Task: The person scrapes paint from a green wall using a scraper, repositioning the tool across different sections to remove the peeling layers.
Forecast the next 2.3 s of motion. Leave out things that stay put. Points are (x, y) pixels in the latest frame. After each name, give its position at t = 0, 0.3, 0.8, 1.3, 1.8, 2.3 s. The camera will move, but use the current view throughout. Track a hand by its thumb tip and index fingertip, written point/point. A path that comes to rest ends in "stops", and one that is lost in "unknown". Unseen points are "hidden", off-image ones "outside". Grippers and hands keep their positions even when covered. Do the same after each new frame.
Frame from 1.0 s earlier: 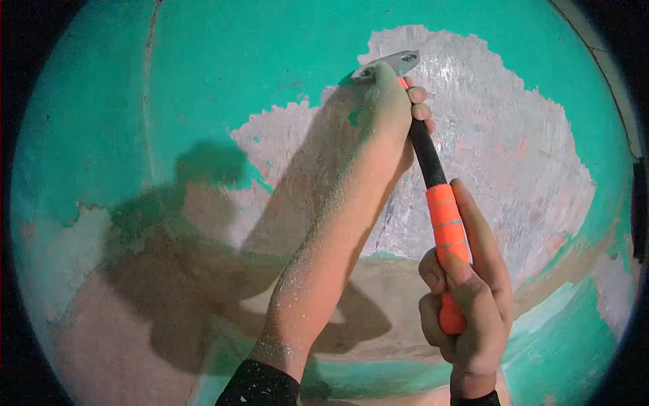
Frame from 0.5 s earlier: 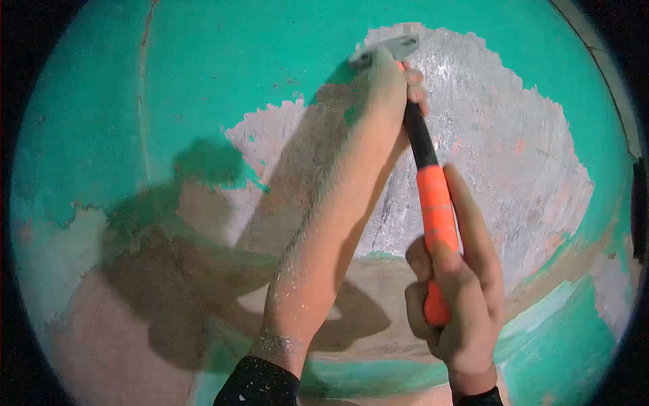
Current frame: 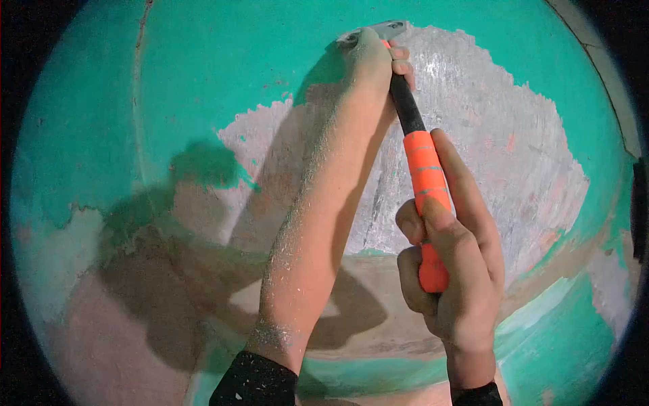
orange and black handled paint scraper: (414, 130) (421, 125) (418, 128) (369, 231) (370, 218) (388, 217)
left hand: (366, 34)/(392, 49) (371, 37)/(393, 51) (372, 28)/(396, 46) (350, 120)/(376, 145) (356, 102)/(378, 128) (355, 96)/(376, 124)
right hand: (442, 223)/(438, 160) (454, 218)/(444, 156) (448, 210)/(439, 150) (372, 308)/(387, 265) (356, 301)/(389, 256) (384, 305)/(407, 255)

